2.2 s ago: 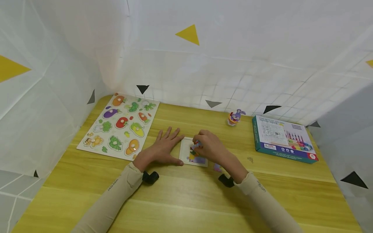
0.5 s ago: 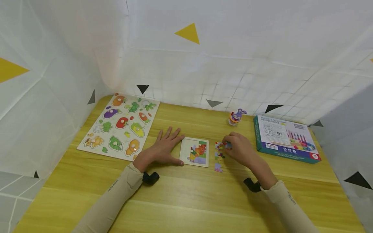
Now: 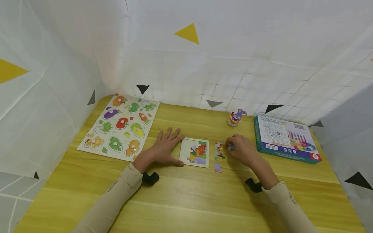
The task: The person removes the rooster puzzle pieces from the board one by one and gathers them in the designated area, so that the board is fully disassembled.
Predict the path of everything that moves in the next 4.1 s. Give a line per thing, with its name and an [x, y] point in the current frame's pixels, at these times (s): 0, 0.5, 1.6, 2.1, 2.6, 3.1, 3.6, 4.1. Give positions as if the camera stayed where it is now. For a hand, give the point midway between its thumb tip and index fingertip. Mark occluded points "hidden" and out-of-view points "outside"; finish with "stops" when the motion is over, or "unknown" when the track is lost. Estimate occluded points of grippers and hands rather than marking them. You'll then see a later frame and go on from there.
right hand: [231, 149] [231, 149] [216, 149] [207, 149] [199, 150] [196, 153] stops

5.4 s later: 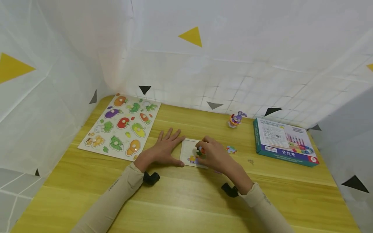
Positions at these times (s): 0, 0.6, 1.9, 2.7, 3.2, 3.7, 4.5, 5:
dark green and orange puzzle piece: [199, 152] [214, 152] [230, 157] [232, 158] stops
right hand: [200, 154] [214, 154] [232, 159] [233, 162] [230, 159] [220, 157] [209, 159] [203, 161]

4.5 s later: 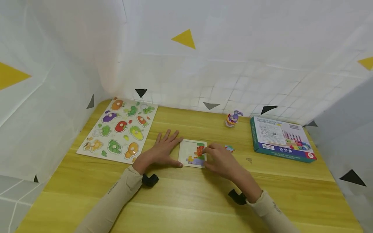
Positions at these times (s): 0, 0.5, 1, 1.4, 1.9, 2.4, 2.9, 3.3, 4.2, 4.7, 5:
yellow and purple puzzle piece: [191, 160] [191, 160] [191, 160] [191, 160] [191, 160] [191, 160] [192, 160] [192, 160] [198, 161] [205, 164] [212, 165]
right hand: [207, 159] [201, 160] [196, 161] [193, 162] [192, 162] [192, 162] [192, 163] [193, 163] [198, 164] [206, 167] [212, 167]

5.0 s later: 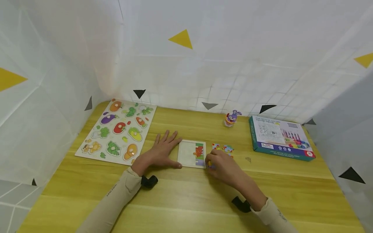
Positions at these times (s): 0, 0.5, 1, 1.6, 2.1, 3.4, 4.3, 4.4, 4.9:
yellow and purple puzzle piece: [211, 165] [219, 166] [226, 167] [229, 170] [230, 170] hidden hidden hidden hidden
right hand: [212, 167] [219, 169] [226, 170] [229, 172] [230, 171] [207, 154] [201, 149] stops

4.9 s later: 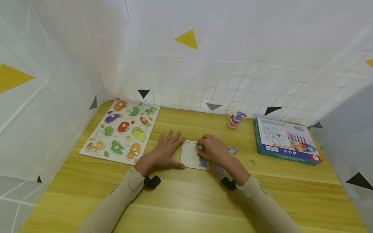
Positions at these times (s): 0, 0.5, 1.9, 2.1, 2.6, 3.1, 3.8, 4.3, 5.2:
red and green puzzle piece: [202, 148] [203, 149] [204, 147] [204, 146] [211, 148] [221, 149] [235, 149] [241, 150] [243, 151]
right hand: [202, 150] [202, 151] [203, 147] [203, 147] [211, 149] [220, 150] [234, 150] [239, 151] [243, 152]

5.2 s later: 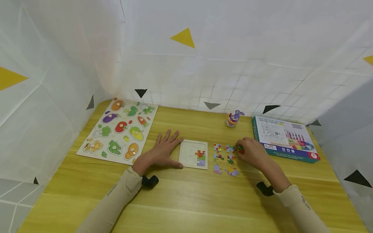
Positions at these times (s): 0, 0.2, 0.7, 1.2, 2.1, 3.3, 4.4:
right hand: [241, 150] [240, 150] [234, 149] [225, 149] [211, 151] [200, 156] [201, 155]

